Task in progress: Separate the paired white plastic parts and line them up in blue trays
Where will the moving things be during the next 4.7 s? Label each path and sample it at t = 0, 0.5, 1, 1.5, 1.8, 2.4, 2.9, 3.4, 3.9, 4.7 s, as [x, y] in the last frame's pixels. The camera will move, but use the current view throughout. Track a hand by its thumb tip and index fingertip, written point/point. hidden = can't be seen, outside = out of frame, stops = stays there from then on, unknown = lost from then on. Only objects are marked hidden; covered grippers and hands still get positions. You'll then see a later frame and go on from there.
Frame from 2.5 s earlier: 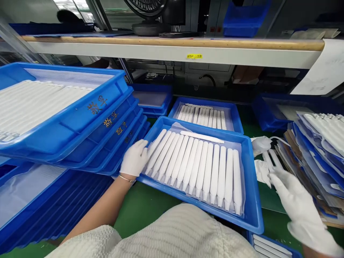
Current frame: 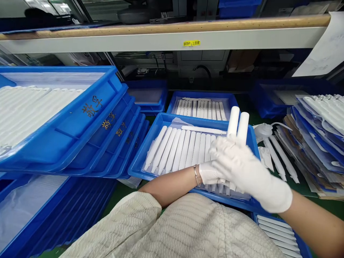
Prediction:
long white plastic part: [230, 142] [248, 160] [242, 159] [245, 161] [244, 161] [254, 149] [243, 156] [237, 161] [236, 163] [239, 161]
long white plastic part: [240, 145] [257, 171] [254, 170] [253, 172] [251, 172] [260, 159] [254, 165] [245, 168] [242, 171] [245, 165]
right hand: [222, 158]/[210, 149] [270, 109]/[268, 118] [281, 148]/[257, 150] [261, 148]/[250, 144] [258, 145]/[245, 143] [265, 139]/[261, 133] [261, 142]/[253, 140] [252, 143]/[244, 143] unknown

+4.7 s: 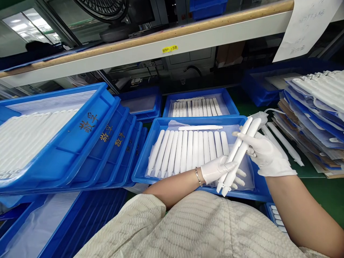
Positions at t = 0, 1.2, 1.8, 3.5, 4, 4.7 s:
long white plastic part: [234, 153] [244, 144] [246, 139] [253, 150] [248, 138] [246, 135]
long white plastic part: [241, 156] [247, 144] [251, 141] [261, 152] [259, 149] [259, 144]
left hand: [237, 162]/[243, 169] [247, 191]/[243, 171] [246, 189]/[246, 176] [252, 183]/[240, 173] [244, 169]/[248, 168] [240, 161]/[228, 160]
right hand: [238, 133]/[238, 135] [252, 123]/[248, 126] [257, 121]/[246, 120] unknown

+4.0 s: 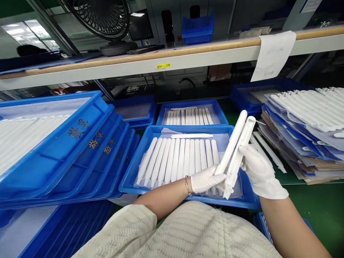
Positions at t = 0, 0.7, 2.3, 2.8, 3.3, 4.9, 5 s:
long white plastic part: [230, 147] [228, 141] [219, 167] [218, 165] [220, 154] stops
long white plastic part: [239, 156] [239, 150] [218, 168] [221, 165] [231, 182] stops
long white plastic part: [210, 158] [210, 158] [210, 158] [210, 158] [210, 169] [204, 139] [214, 143]
long white plastic part: [216, 156] [216, 156] [216, 156] [216, 156] [216, 168] [211, 142] [221, 148]
left hand: [228, 176]/[234, 176] [226, 168]/[216, 168] [217, 156]/[213, 153] [214, 154]/[212, 151] [207, 147]/[205, 146] unknown
right hand: [238, 146]/[233, 147] [238, 147]/[233, 147] [222, 132]/[225, 136] [223, 137]/[225, 138] [204, 141]/[208, 140] [204, 165]/[195, 162] [209, 157]/[204, 157]

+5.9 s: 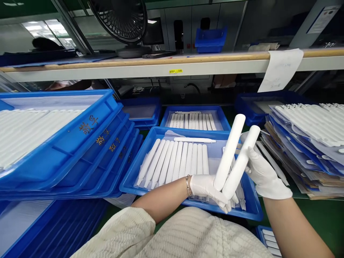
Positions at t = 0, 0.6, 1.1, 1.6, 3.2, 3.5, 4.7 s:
long white plastic part: [229, 153] [240, 156] [241, 148] [237, 150] [240, 165] [239, 168] [244, 170]
long white plastic part: [240, 164] [252, 161] [254, 157] [243, 155] [247, 167] [250, 172] [262, 169]
left hand: [231, 205]/[237, 204] [236, 211]/[237, 197] [234, 180]/[229, 172] [233, 180]/[233, 178] [224, 185]/[227, 193] [223, 188]/[228, 197] [221, 176]/[227, 192]

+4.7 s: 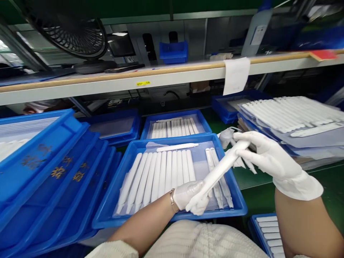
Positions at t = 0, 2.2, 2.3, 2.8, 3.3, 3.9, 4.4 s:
long white plastic part: [216, 173] [216, 162] [219, 165] [224, 163] [231, 171] [227, 175] [229, 167]
long white plastic part: [220, 174] outside [324, 140] stops
left hand: [201, 182]/[210, 197] [216, 185]/[214, 178] [216, 190]/[217, 181] [223, 196]/[221, 175] [225, 205]/[224, 195] [223, 216]/[227, 198] [226, 206]/[215, 197]
right hand: [238, 151]/[232, 139] [306, 141]/[297, 139] [254, 152]/[252, 146] [218, 163]/[221, 152] [268, 129]/[251, 129] [244, 138]/[237, 141] [239, 144]/[232, 139]

